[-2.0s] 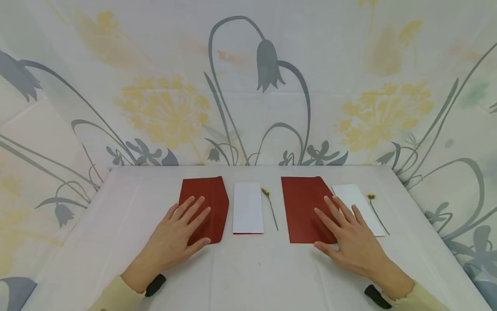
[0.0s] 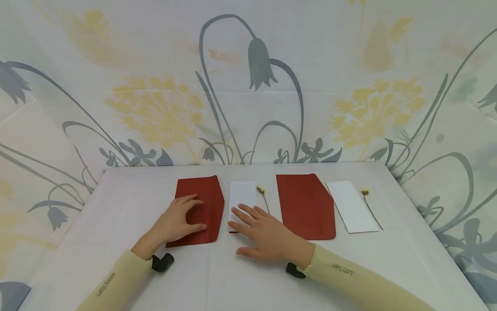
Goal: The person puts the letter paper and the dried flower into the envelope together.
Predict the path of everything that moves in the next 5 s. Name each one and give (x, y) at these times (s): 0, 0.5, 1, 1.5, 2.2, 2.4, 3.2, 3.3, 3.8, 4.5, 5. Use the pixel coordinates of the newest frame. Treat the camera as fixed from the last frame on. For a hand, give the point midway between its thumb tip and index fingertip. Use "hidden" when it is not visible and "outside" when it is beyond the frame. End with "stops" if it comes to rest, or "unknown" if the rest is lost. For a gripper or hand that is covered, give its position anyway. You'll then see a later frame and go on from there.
right hand: (235, 236) (219, 240) unknown

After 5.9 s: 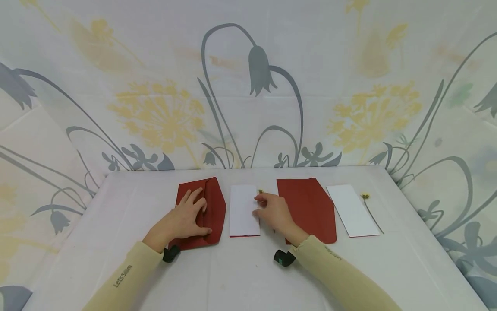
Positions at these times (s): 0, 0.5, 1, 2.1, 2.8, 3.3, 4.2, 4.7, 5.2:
white folded letter paper: (245, 210) (245, 210) (242, 211) (246, 207) (248, 208) (252, 213) (252, 204) (241, 197) (229, 200)
right hand: (257, 206) (253, 205) (254, 204) (256, 200) (256, 200) (262, 205) (265, 201) (255, 197) (242, 199)

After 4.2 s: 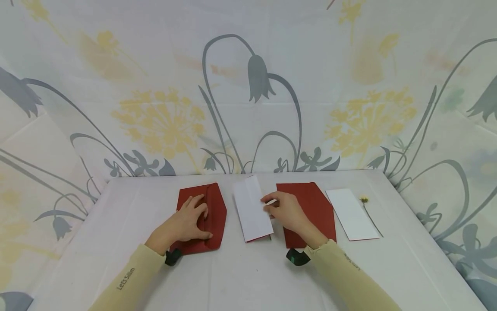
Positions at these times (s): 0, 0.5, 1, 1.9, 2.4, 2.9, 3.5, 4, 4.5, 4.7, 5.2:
white folded letter paper: (252, 207) (241, 201) (230, 204) (222, 209) (218, 213) (215, 215) (212, 216) stops
right hand: (265, 205) (255, 200) (242, 202) (234, 207) (229, 209) (223, 213) (217, 216) (214, 216) (211, 214) (212, 212) (213, 210)

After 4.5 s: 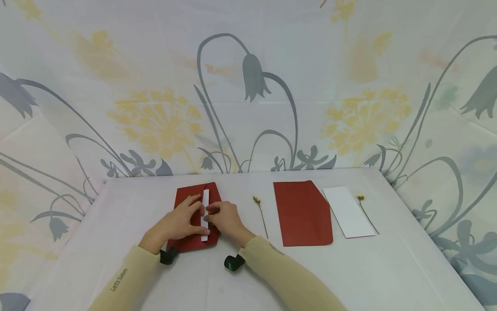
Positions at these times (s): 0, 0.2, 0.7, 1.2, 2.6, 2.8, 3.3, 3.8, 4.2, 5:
right hand: (208, 213) (209, 211) (210, 209) (208, 209) (211, 205) (214, 202) (227, 198) (250, 199) (264, 204) (259, 215)

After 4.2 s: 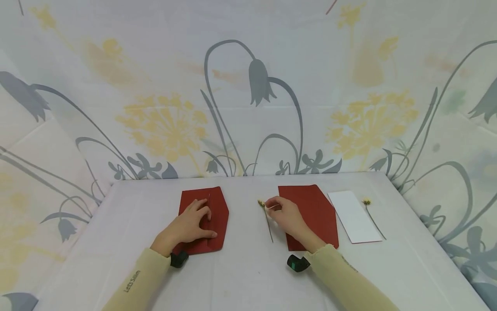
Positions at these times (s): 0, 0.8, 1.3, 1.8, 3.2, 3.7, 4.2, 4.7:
dried yellow flower: (267, 219) (265, 221) (266, 221) (267, 220) (256, 220) (240, 216) (228, 212) (224, 206)
right hand: (269, 208) (264, 218) (265, 216) (266, 215) (256, 212) (241, 206) (230, 202) (227, 197)

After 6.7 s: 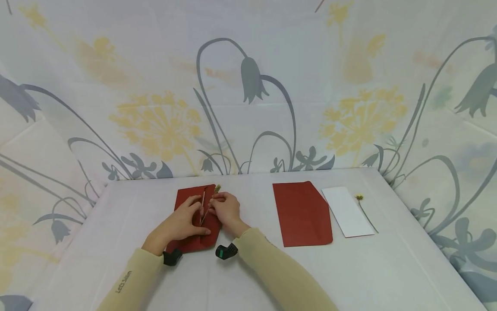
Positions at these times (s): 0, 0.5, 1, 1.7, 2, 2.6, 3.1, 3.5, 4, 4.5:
dried yellow flower: (209, 206) (205, 207) (202, 212) (201, 219) (200, 220) (200, 225) (199, 235) (198, 235) (200, 229) (199, 228)
right hand: (214, 197) (211, 201) (209, 200) (205, 206) (204, 207) (203, 211) (201, 216) (201, 216) (204, 212) (203, 220)

